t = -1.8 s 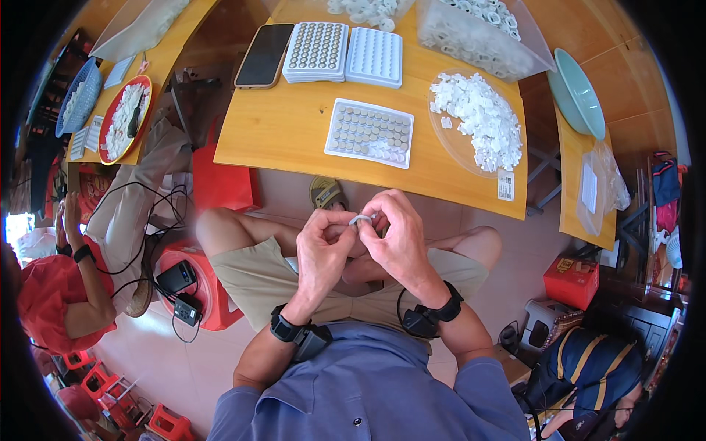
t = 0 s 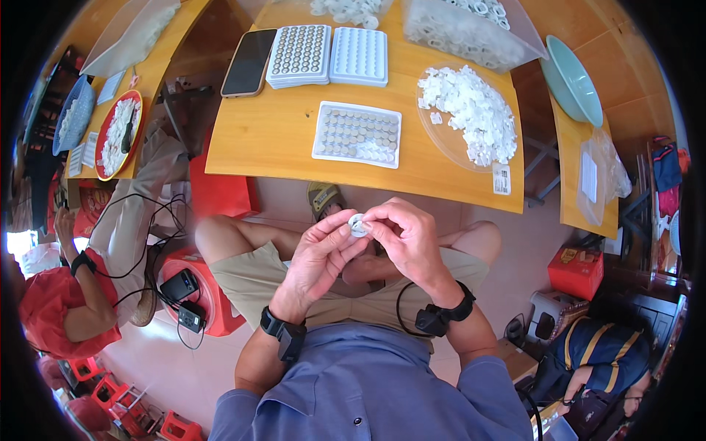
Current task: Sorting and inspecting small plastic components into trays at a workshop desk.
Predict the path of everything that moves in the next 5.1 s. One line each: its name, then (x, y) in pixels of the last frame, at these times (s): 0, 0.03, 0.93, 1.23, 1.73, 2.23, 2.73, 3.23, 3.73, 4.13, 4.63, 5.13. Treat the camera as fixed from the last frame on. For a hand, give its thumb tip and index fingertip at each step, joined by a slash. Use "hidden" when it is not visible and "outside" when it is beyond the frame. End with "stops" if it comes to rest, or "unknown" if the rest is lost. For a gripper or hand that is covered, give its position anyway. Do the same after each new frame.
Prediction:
round white plastic LED module: (357, 225) (358, 225) (352, 224) (354, 225) (357, 226) (356, 225) (357, 222) (355, 219) (357, 220) (358, 216) (356, 219) (345, 212)
left hand: (342, 226)/(354, 211) (342, 225)/(353, 210) (347, 229)/(351, 211) (350, 229)/(353, 214) (355, 230)/(356, 216) (355, 226)/(355, 215) (352, 227)/(350, 216) (351, 227)/(348, 217) (354, 234)/(349, 227) (354, 234)/(350, 227) (351, 233)/(346, 225) (339, 220)/(333, 215)

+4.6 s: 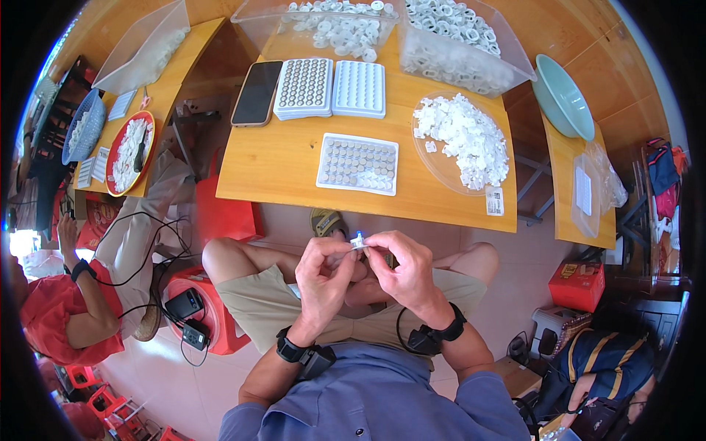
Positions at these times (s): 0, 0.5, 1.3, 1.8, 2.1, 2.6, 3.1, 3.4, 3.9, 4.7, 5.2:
handful of white plastic housings: hidden hidden hidden hidden hidden hidden hidden hidden hidden (438, 4) (405, 82)
left hand: (352, 255)/(348, 248) (341, 243)/(335, 238) (333, 258)/(335, 252) (340, 265)/(343, 261) (333, 266)/(335, 264) (304, 178)/(295, 154) (316, 169)/(306, 151) (313, 168)/(305, 150) (310, 166)/(304, 148) stops
right hand: (371, 250)/(372, 241) (357, 243)/(357, 238) (408, 73)/(404, 69) (409, 121)/(405, 120) (453, 79)/(452, 73) (444, 40)/(447, 24) (419, 40)/(411, 27) (416, 41)/(412, 34) (411, 42)/(411, 34) (436, 18)/(437, 10) (407, 99)/(397, 88)

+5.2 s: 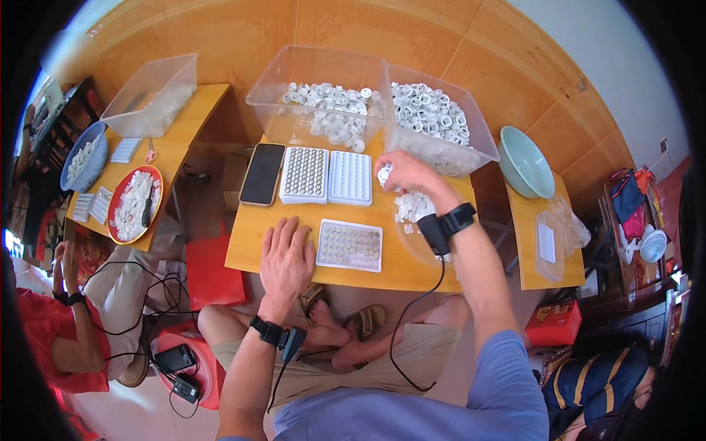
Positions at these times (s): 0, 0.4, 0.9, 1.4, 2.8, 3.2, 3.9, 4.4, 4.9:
handful of white plastic housings: (386, 175) (374, 190) (387, 185) stops
left hand: (307, 244)/(304, 228) (305, 251)/(301, 235) (200, 246)/(211, 234) (210, 372)/(211, 368) (251, 407)/(260, 403) (263, 405)/(270, 403) (270, 422)/(276, 417) (280, 422)/(284, 417) (287, 435)/(290, 429)
right hand: (387, 188)/(379, 178) (381, 189)/(369, 180) (430, 219)/(422, 198) (446, 371)/(436, 359) outside outside outside (427, 440)/(429, 436) (460, 408)/(460, 407)

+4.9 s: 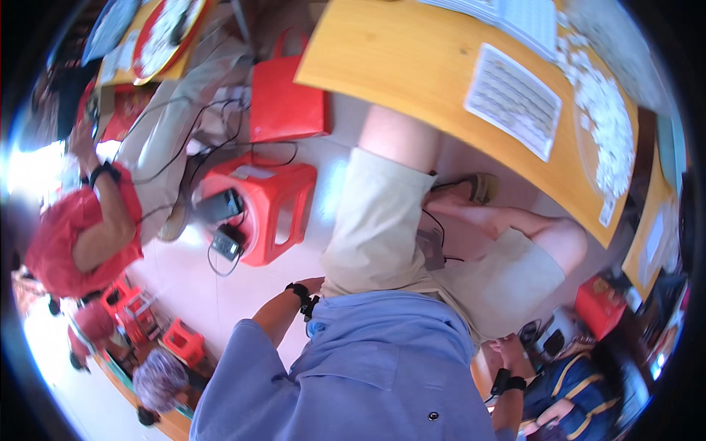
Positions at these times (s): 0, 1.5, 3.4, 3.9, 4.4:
round white plastic battery housing: hidden hidden (547, 96) (497, 166) (456, 160)
left hand: (326, 296)/(331, 288) (254, 231)/(258, 219) (492, 164)/(495, 151) (489, 178)/(501, 152) (436, 149)/(453, 137)
right hand: (495, 333)/(496, 331) (564, 270)/(564, 263) (550, 113)/(557, 95) (503, 166)/(500, 164) (507, 114)/(507, 113)

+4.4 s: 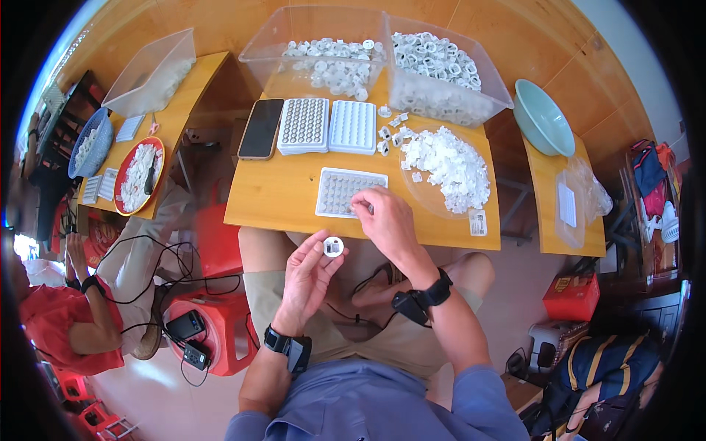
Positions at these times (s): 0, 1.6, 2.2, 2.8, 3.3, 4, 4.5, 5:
round white plastic battery housing: (333, 247) (340, 251) (332, 249) (337, 245) (337, 247) (343, 256) (349, 261) (343, 262)
left hand: (317, 244)/(328, 233) (327, 247)/(339, 238) (316, 246)/(329, 237) (322, 243)/(334, 233) (326, 246)/(335, 235) (331, 254)/(340, 244) (338, 257)/(348, 249) (330, 259)/(341, 249)
right hand: (358, 203)/(359, 203) (352, 240)/(354, 239) (352, 205)/(354, 204) (351, 246)/(349, 244) (349, 251)/(348, 248) (351, 254)/(353, 252) (355, 260)/(355, 250) (385, 289)/(388, 279)

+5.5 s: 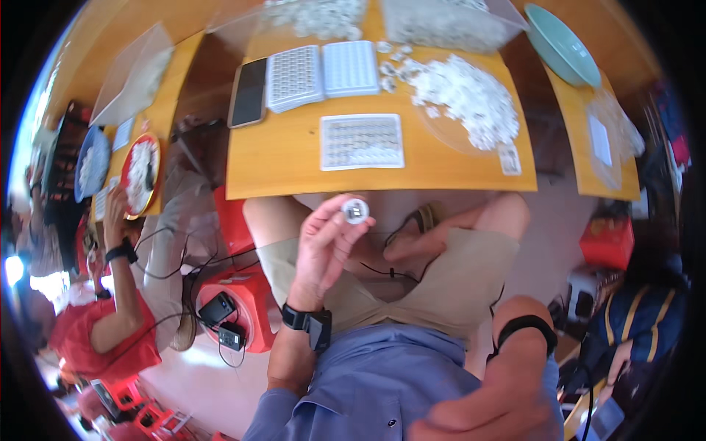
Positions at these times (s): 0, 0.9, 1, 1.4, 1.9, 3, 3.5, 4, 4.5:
round white plastic battery housing: (355, 211) (371, 241) (372, 243) (371, 246) (370, 241) (368, 239) (371, 241) (379, 230) (386, 227)
left hand: (338, 216)/(347, 196) (360, 249)/(365, 226) (362, 250)/(366, 226) (366, 256)/(368, 230) (366, 243)/(370, 219) (365, 250)/(366, 228) (368, 252)/(370, 231) (366, 229)/(379, 212) (373, 233)/(382, 211)
right hand: outside (380, 248)/(373, 231) (382, 250)/(375, 233) (383, 252)/(375, 238) (380, 244)/(376, 228) (383, 247)/(379, 235) (383, 247)/(377, 232) (389, 225)/(386, 216) (395, 215)/(389, 214)

